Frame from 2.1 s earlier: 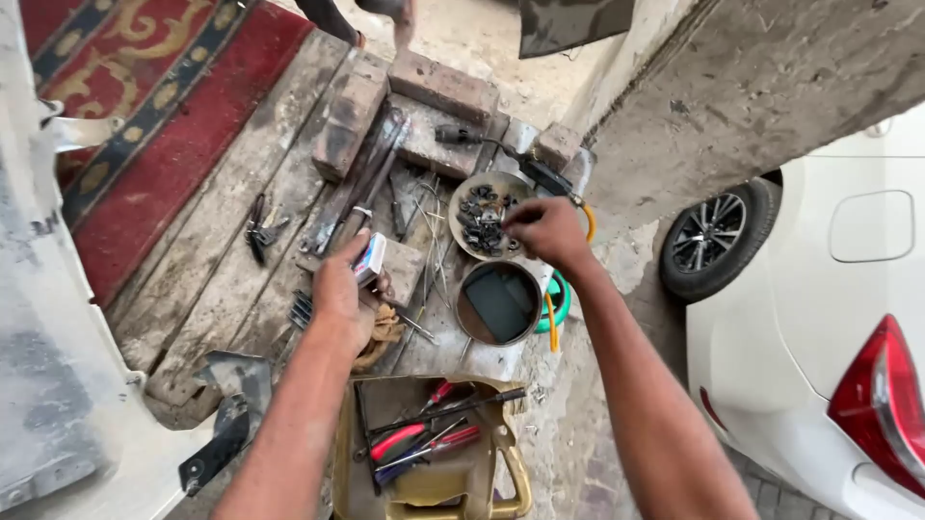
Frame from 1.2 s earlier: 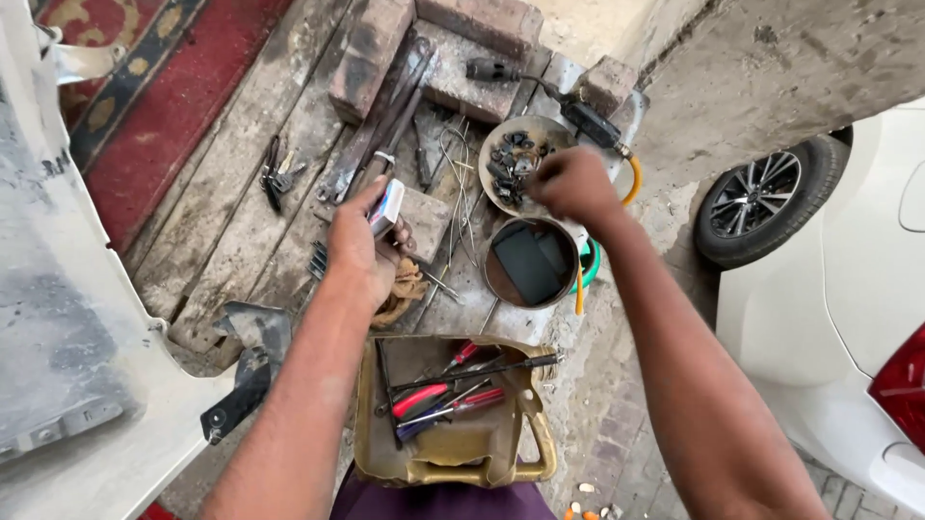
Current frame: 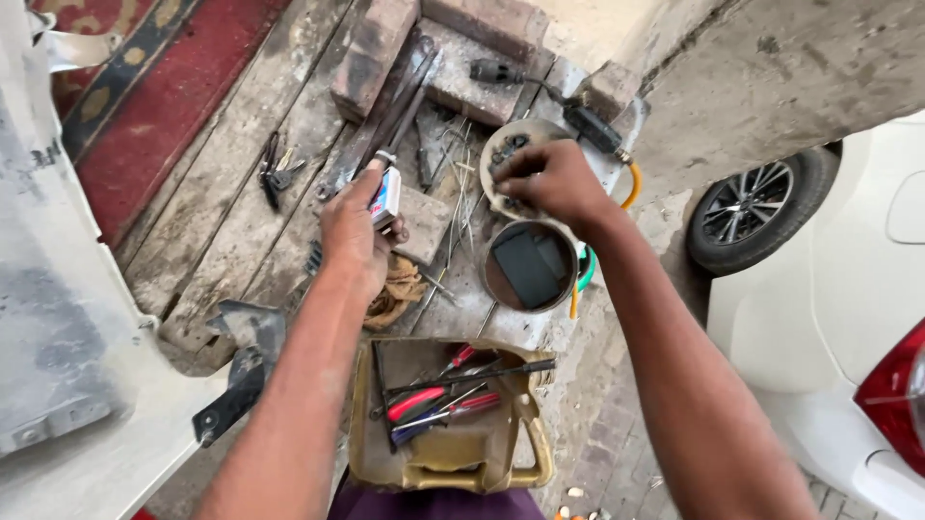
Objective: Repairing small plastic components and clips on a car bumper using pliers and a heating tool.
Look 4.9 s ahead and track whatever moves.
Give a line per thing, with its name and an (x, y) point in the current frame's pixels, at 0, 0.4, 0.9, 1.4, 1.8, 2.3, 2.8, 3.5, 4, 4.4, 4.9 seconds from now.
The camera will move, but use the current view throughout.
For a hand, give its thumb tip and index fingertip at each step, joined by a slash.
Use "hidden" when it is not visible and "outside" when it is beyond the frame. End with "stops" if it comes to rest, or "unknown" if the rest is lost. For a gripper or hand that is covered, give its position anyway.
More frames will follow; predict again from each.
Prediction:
blue and white matchbox: (386, 198) (387, 201) (392, 221) (414, 193) (423, 192) (420, 165) (426, 173) (432, 172) (432, 173) (432, 185) (434, 201)
left hand: (376, 168)/(378, 188) (375, 171)/(378, 192) (380, 191)/(384, 217) (421, 173)/(414, 180) (429, 170)/(420, 161) (427, 143)/(420, 147) (429, 159)/(423, 156) (438, 157)/(433, 154) (441, 157)/(434, 154) (435, 167)/(429, 165) (439, 185)/(434, 173)
right hand: (500, 192)/(492, 177) (539, 157)/(531, 146) (547, 154)/(546, 141) (593, 262)/(590, 260) (571, 285)/(565, 286) (554, 265)/(550, 266) (540, 269)/(537, 270) (540, 294)/(539, 295) (553, 283)/(552, 284) (597, 268)/(596, 271) (430, 234)/(449, 162)

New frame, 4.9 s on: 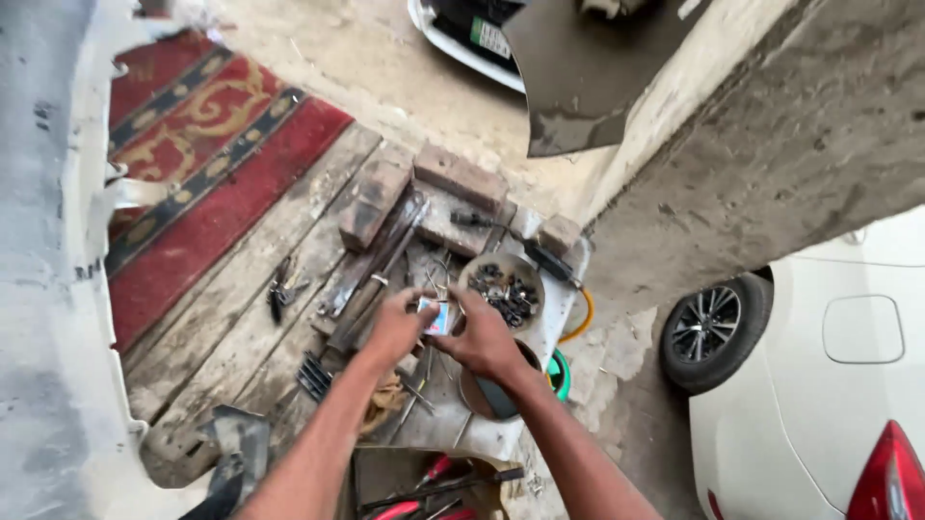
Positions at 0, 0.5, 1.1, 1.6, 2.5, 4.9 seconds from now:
white plastic car bumper: (46, 296) (46, 296) (46, 296) (46, 296) (46, 296) (70, 337)
left hand: (438, 304)/(434, 296) (384, 270)/(391, 276) (404, 310)/(402, 306) (520, 234)/(527, 246) outside outside
right hand: (431, 338)/(447, 286) (392, 340)/(396, 329) (299, 512)/(267, 472) (449, 303)/(455, 309) (327, 318)/(329, 332) (210, 399)/(245, 366)

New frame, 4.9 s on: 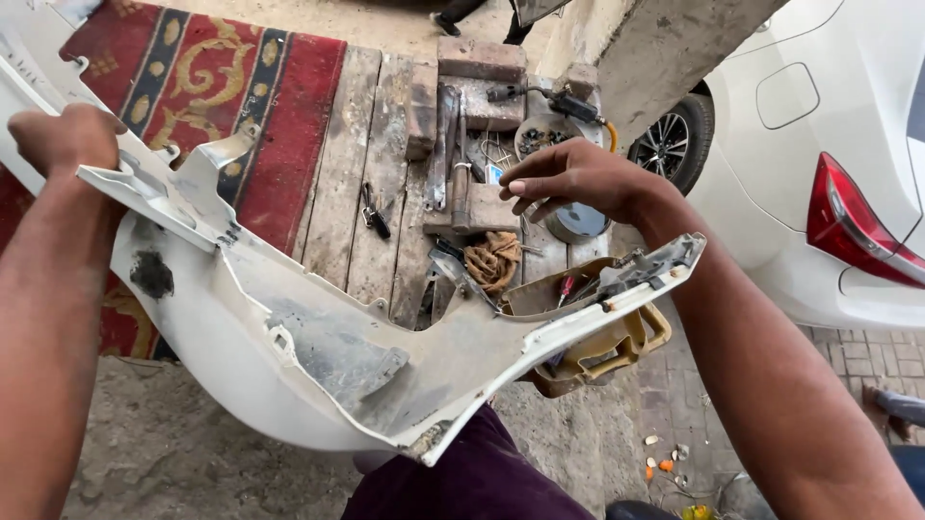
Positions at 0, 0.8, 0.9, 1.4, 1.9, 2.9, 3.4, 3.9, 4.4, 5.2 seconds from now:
white plastic car bumper: (238, 296) (253, 288) (264, 267) (269, 287) (276, 276) (279, 242) stops
small black plastic key fob: (377, 222) (377, 222) (377, 222) (377, 222) (377, 222) (412, 138) (378, 115) (356, 81) (360, 98) (338, 78)
left hand: (95, 130)/(64, 116) (224, 149)/(219, 153) (224, 155)/(219, 155) (226, 152)/(222, 141) (211, 157)/(206, 163) (387, 140)/(381, 117) (386, 131)/(389, 107) (360, 86)/(362, 91) (360, 110)/(362, 99) (344, 86)/(326, 70)
right hand: (517, 193)/(500, 184) (489, 170)/(487, 177) (489, 175)/(487, 183) (499, 186)/(500, 193) (453, 193)/(456, 202) (405, 119)/(405, 130) (389, 113)/(386, 127) (417, 142)/(414, 151) (398, 157)/(395, 157) (360, 101)/(362, 91)

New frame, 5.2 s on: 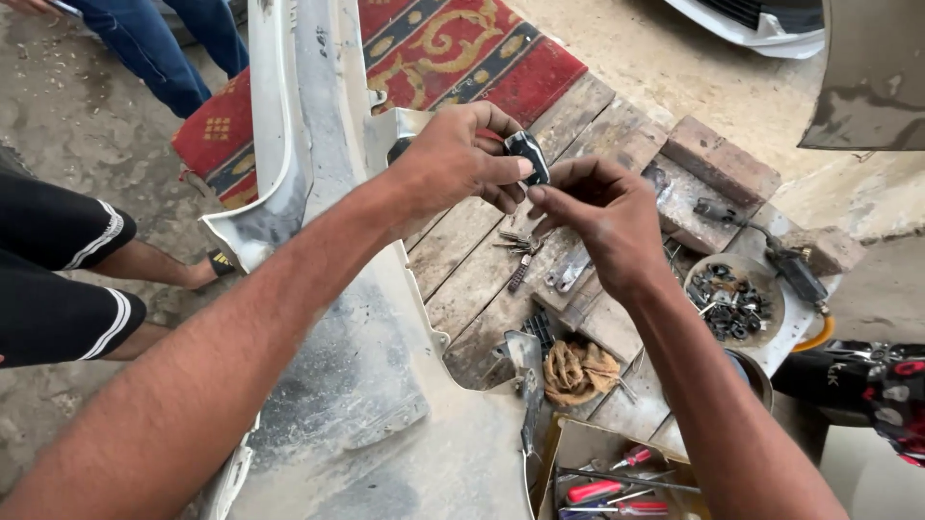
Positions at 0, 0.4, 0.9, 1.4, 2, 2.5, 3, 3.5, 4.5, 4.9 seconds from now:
small black plastic key fob: (528, 157) (532, 185) (520, 222) (540, 243) (550, 237) (543, 232) (544, 229) (543, 233) (535, 246) (532, 245)
red-handled needle-nose pliers: (600, 490) (600, 490) (600, 490) (600, 490) (600, 490) (600, 490) (600, 490) (600, 490) (640, 449) (659, 429)
left hand: (526, 172)/(523, 140) (532, 206)/(542, 191) (522, 249)/(547, 216) (527, 264)/(543, 230) (535, 262)/(544, 239) (532, 259)/(540, 232) (533, 259)/(540, 232) (532, 259)/(539, 234) (527, 259)/(533, 246) (529, 256)/(540, 233)
right hand: (533, 196)/(545, 180) (534, 189)/(537, 168) (533, 232)/(531, 206) (540, 248)/(545, 220) (549, 252)/(552, 222) (544, 244)/(547, 213) (540, 243)/(543, 211) (542, 246)/(544, 215) (580, 494)/(584, 492) (586, 370)/(586, 387)

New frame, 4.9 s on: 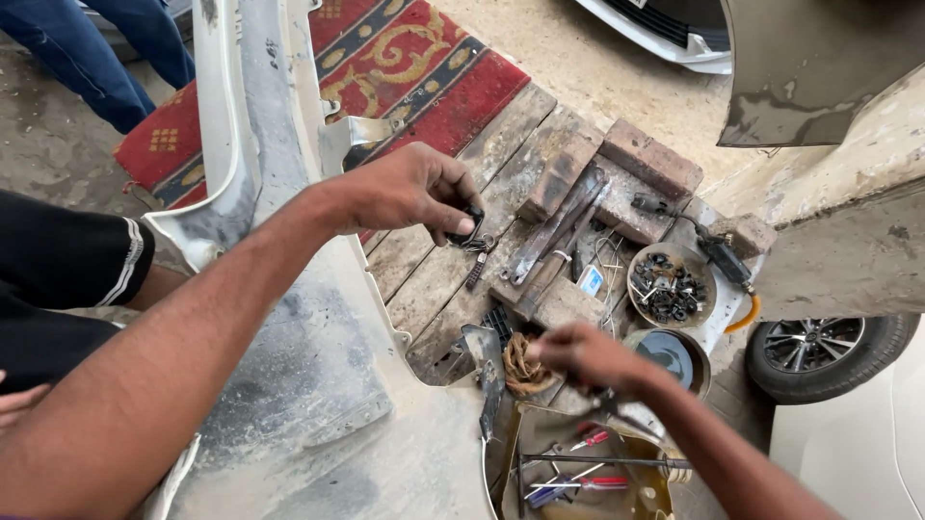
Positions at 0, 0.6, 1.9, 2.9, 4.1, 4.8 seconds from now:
small black plastic key fob: (468, 222) (472, 217) (484, 196) (496, 225) stops
red-handled needle-nose pliers: (604, 400) (526, 230) (545, 249) (540, 229) (549, 219) (550, 226)
left hand: (470, 237)/(481, 217) (471, 241)/(489, 220) (490, 217)/(498, 192) (497, 247)/(509, 218) (491, 245)/(508, 221) (494, 257)/(502, 233)
right hand: (537, 351)/(538, 368) (573, 202)/(565, 205) (522, 285)/(543, 226) (502, 242)/(511, 232) (499, 245)/(515, 216) (500, 244)/(513, 221)

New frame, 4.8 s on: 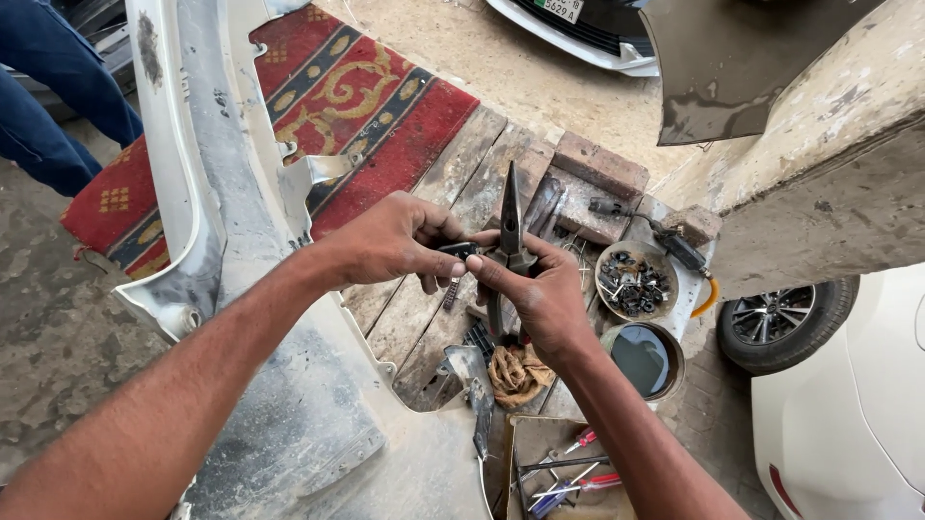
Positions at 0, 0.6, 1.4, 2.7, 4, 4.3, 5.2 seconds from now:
small black plastic key fob: (458, 251) (461, 255) (443, 237) (453, 233) (461, 237) (460, 233) (447, 255)
red-handled needle-nose pliers: (510, 246) (513, 247) (517, 245) (496, 266) (517, 257) (526, 242) (510, 249)
left hand: (464, 278)/(469, 254) (462, 266)/(473, 259) (451, 249)/(457, 238) (460, 246)/(468, 223) (465, 253)/(471, 230) (465, 251)/(469, 231) (459, 244)/(470, 231)
right hand: (467, 265)/(477, 241) (473, 264)/(481, 243) (485, 256)/(486, 236) (477, 295)/(486, 248) (493, 275)/(501, 260) (488, 250)/(493, 241) (467, 264)/(475, 237)

